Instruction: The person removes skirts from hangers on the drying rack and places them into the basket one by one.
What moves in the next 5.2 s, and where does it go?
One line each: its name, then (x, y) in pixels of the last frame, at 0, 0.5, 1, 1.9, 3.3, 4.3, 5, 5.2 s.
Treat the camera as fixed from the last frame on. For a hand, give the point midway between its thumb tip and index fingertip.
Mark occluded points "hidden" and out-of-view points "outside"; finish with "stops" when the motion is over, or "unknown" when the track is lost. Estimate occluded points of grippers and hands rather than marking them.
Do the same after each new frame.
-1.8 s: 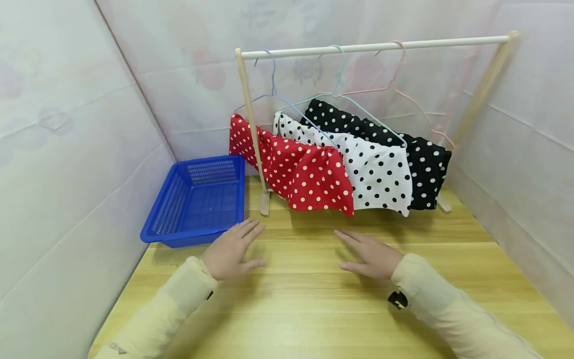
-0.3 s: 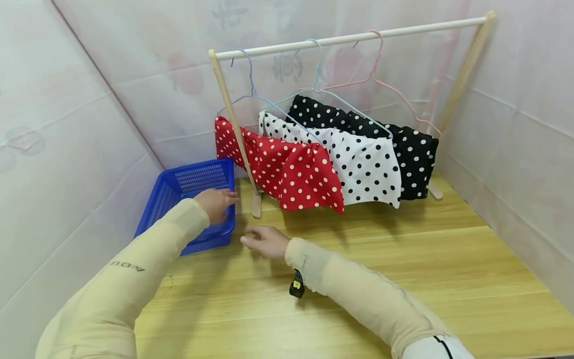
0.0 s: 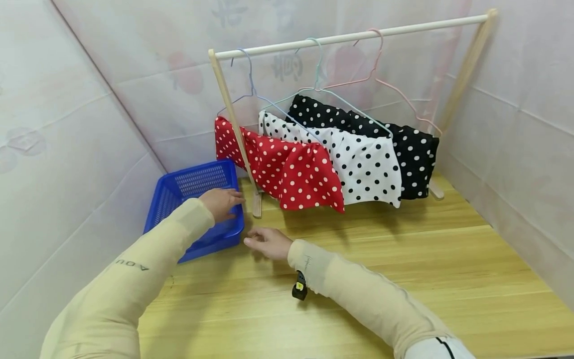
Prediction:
blue plastic basket: (196, 199) (217, 228) (222, 236) (231, 243) (261, 248) (288, 240) (296, 237) (297, 237)
left hand: (242, 210) (257, 213) (265, 211) (271, 206) (223, 218) (236, 220) (241, 217) (241, 216)
right hand: (247, 240) (255, 247) (262, 251) (283, 250) (335, 237) (355, 216) (361, 211) (361, 210)

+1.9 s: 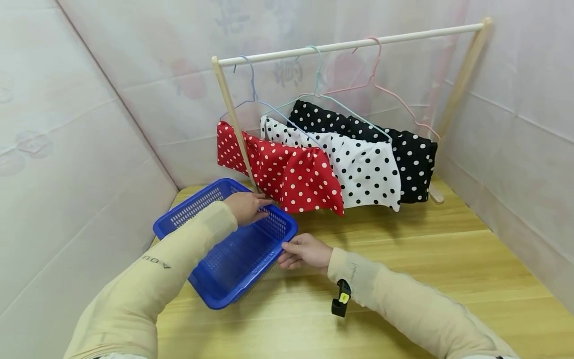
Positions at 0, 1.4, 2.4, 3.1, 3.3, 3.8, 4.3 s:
blue plastic basket: (231, 245) (262, 250) (289, 243) (296, 240) stops
left hand: (272, 210) (224, 221) (237, 223) (242, 220) (242, 219) (241, 219) (235, 214)
right hand: (283, 253) (335, 240) (355, 219) (361, 214) (361, 214) (361, 211) (368, 203)

